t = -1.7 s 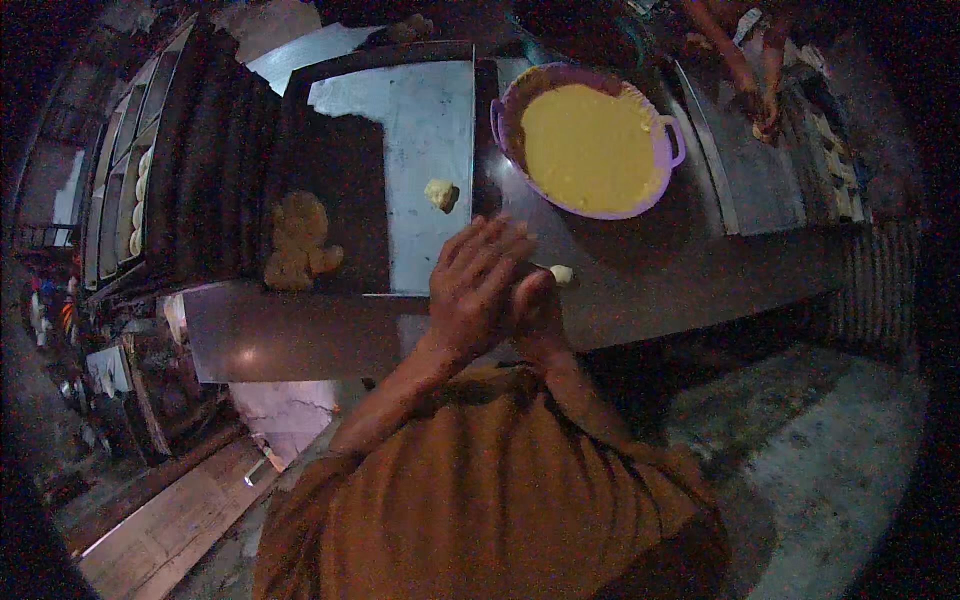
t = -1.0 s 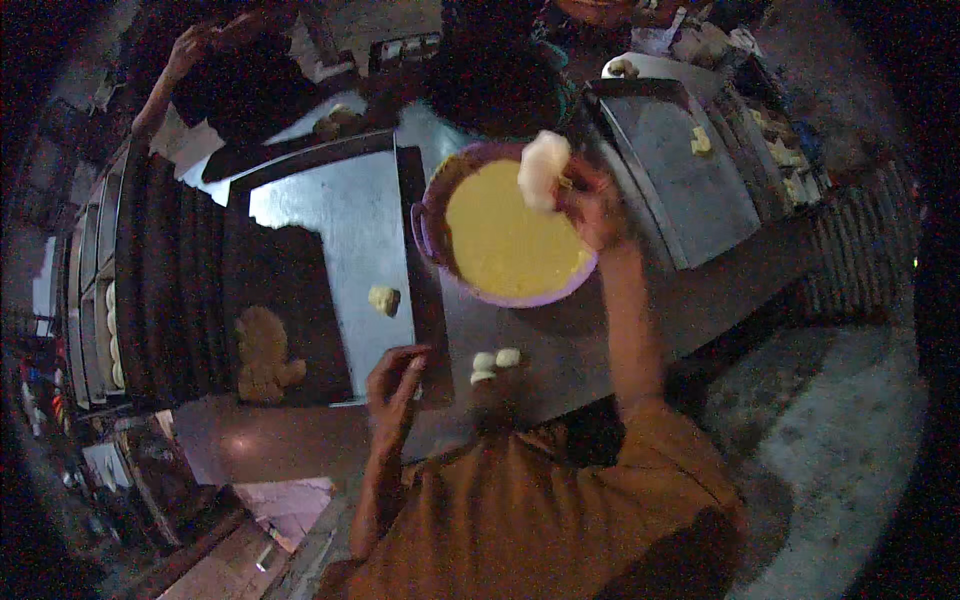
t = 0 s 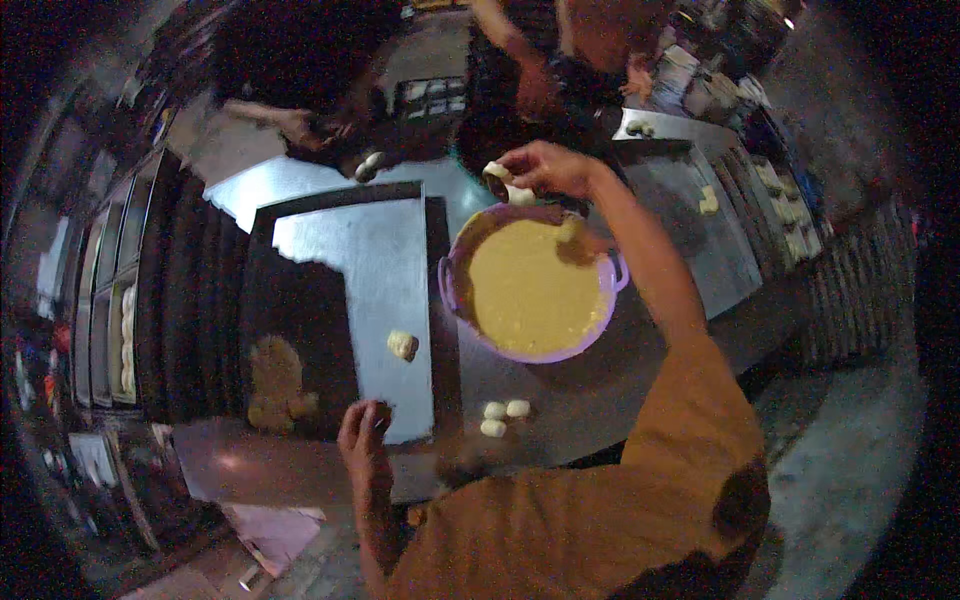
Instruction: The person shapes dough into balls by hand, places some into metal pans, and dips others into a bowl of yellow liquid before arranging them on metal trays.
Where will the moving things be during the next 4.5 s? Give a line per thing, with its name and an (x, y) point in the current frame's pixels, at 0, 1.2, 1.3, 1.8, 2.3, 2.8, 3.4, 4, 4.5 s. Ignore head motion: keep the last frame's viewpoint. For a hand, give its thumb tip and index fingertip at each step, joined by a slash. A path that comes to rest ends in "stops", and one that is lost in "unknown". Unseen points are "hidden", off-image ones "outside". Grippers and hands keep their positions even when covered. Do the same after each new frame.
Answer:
pale dough piece: (507, 183) (385, 448) (381, 453) (354, 452) (371, 433) (400, 411) (454, 433) (504, 458) (504, 454)
left hand: (368, 409)/(376, 405) (361, 470)/(360, 453) (357, 472)/(360, 456) (318, 446)/(345, 439) (348, 455)/(357, 428) (381, 420)/(391, 407) (437, 436)/(443, 421) (492, 470)/(489, 463) (514, 468)/(512, 424)
right hand: (517, 192)/(491, 172) (397, 457)/(386, 444) (387, 455)/(378, 443) (355, 474)/(326, 458) (382, 435)/(385, 424) (407, 449)/(387, 436) (449, 446)/(447, 425) (507, 464)/(502, 457) (519, 456)/(519, 440)

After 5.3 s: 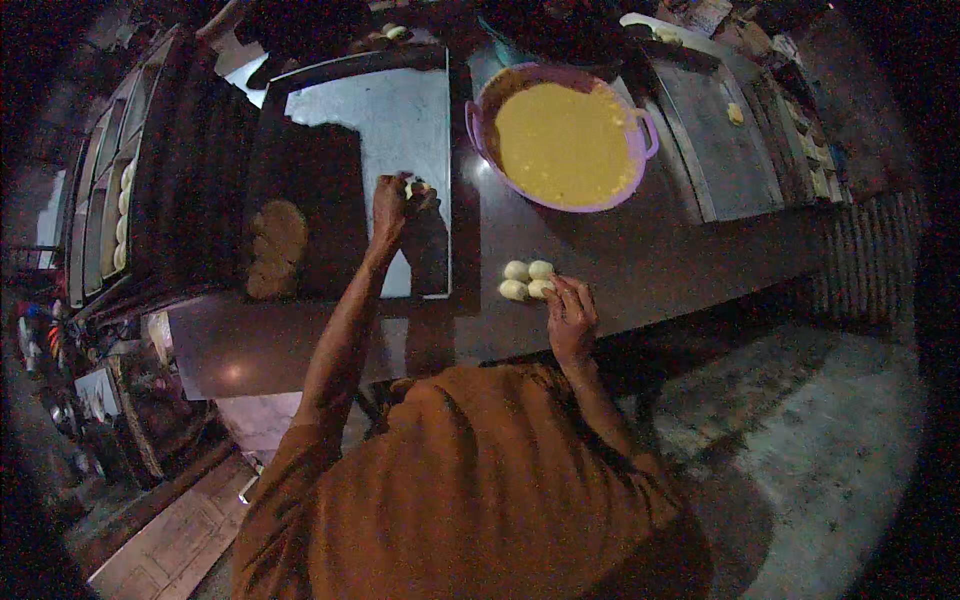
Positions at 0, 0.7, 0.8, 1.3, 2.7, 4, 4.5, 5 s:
pale dough piece: (415, 190) (470, 243) (476, 252) (575, 263) (540, 54) (426, 297) (426, 276) (446, 267)
left hand: (419, 191)/(407, 174) (426, 228)/(414, 204) (459, 234)/(439, 204) (602, 285)/(594, 220) (401, 256)/(410, 252) (409, 287)/(420, 280) (404, 270)/(424, 265) (443, 269)/(451, 250)
right hand: (549, 292)/(549, 276) (478, 239)/(479, 221) (497, 249)/(489, 229) (573, 237)/(553, 222) (544, 58)/(518, 47) (455, 289)/(440, 270) (426, 299)/(412, 268) (463, 287)/(467, 268)

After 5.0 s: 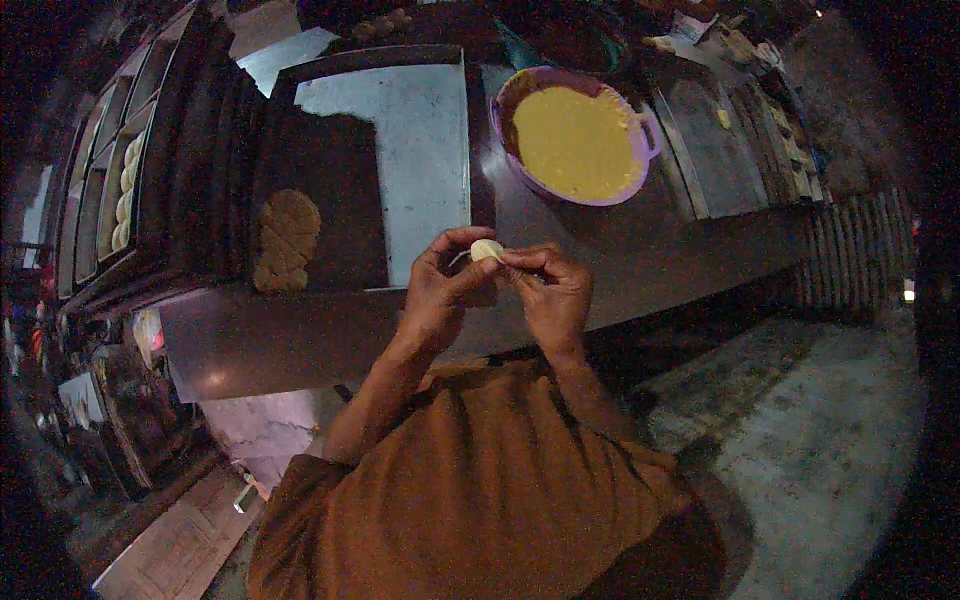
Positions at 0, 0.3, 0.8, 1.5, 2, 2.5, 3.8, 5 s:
pale dough piece: (486, 252) (499, 263) (523, 282) (546, 304) (583, 262) stops
pale dough piece: hidden hidden hidden hidden hidden hidden (413, 265) (625, 76)
left hand: (487, 253)/(490, 236) (489, 242)/(496, 238) (529, 283)/(529, 273) (560, 298)/(539, 256) (471, 252)/(461, 226) (265, 276)/(256, 264) (393, 269)/(397, 260) (485, 231)/(484, 229)
right hand: (501, 273)/(506, 253) (510, 284)/(496, 270) (526, 272)/(531, 258) (552, 309)/(554, 287) (583, 275)/(582, 262) (569, 271)/(571, 258) (433, 264)/(424, 249) (631, 84)/(622, 65)

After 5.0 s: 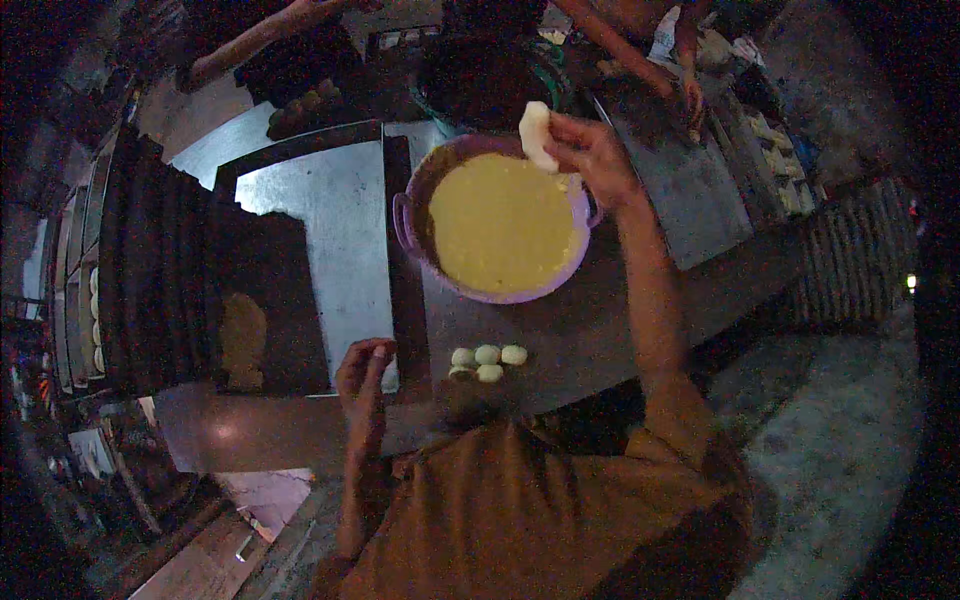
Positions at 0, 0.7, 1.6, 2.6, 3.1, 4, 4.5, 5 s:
pale dough piece: (537, 136) (500, 126) (517, 148) (382, 395) (396, 439) (389, 394) (423, 409) (496, 435)
left hand: (384, 351)/(389, 344) (323, 386)/(327, 381) (349, 368)/(361, 363) (396, 395)/(391, 380) (385, 406)/(406, 395) (395, 387)/(397, 361) (420, 398)/(428, 388) (490, 424)/(485, 399)
right hand: (544, 147)/(534, 122) (499, 128)/(484, 131) (519, 157)/(503, 150) (434, 409)/(414, 397) (437, 429)/(425, 418) (416, 405)/(414, 392) (433, 397)/(435, 380) (503, 424)/(505, 415)

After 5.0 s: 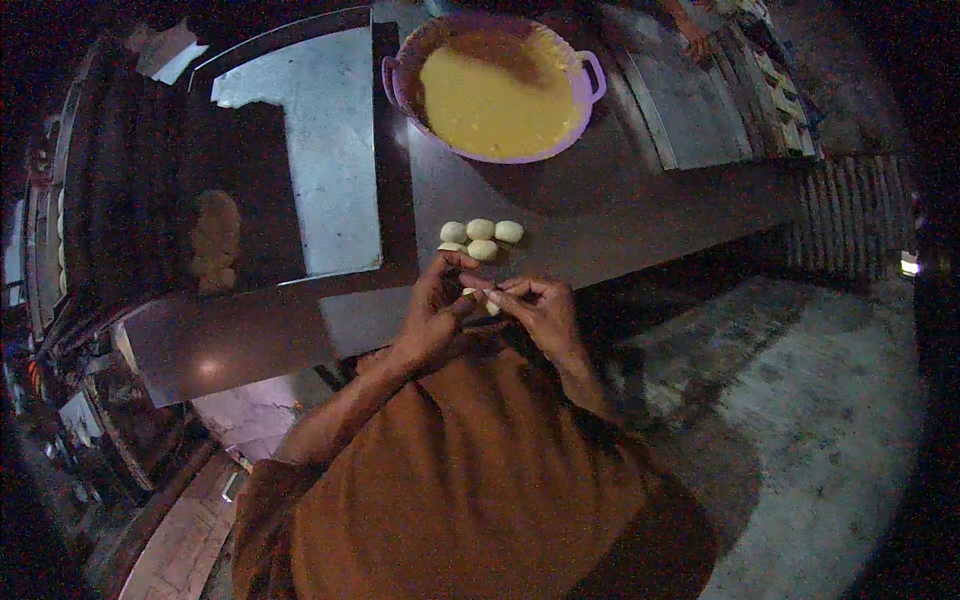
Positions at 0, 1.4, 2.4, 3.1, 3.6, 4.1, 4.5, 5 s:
pale dough piece: (489, 303) (509, 247) stops
pale dough piece: hidden hidden (276, 261) (399, 240) (478, 230) (436, 197) (433, 209) (526, 150)
small dough chunk: hidden hidden (314, 264) (610, 243) (627, 247) (584, 176) stops
left hand: (481, 294)/(475, 264) (218, 285)/(215, 281) (264, 270)/(271, 255) (568, 205)/(556, 172) (485, 233)/(491, 232) (413, 204)/(442, 174) (440, 207)/(423, 154) (453, 184)/(473, 157)
right hand: (495, 299)/(497, 291) (506, 271)/(506, 260) (311, 297)/(301, 251) (598, 247)/(619, 224) (619, 248)/(634, 225) (466, 211)/(471, 189) (448, 227)/(450, 194) (540, 116)/(526, 82)

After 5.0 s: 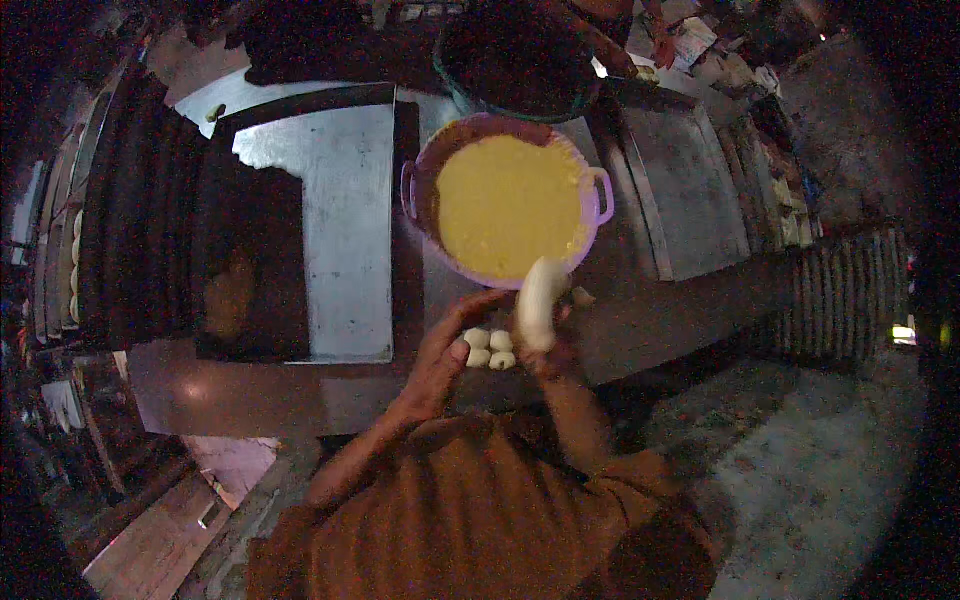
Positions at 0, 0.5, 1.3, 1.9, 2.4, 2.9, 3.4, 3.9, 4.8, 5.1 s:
pale dough piece: (540, 303) (505, 95) (510, 98) (446, 311) (417, 368) (396, 371) (401, 360) (412, 368) (482, 383) (537, 336)
left hand: (479, 341)/(495, 306) (302, 368)/(309, 362) (347, 341)/(360, 333) (391, 316)/(416, 313) (400, 376)/(403, 356) (377, 347)/(401, 340) (381, 370)/(392, 340) (404, 357)/(417, 345) (490, 398)/(500, 350) (464, 335)/(464, 301)
right hand: (558, 277)/(552, 236) (526, 101)/(510, 99) (519, 100)/(495, 83) (478, 331)/(484, 269) (440, 376)/(429, 362) (409, 387)/(396, 361) (417, 369)/(424, 348) (420, 386)/(410, 374) (495, 387)/(503, 372) (542, 351)/(544, 339)

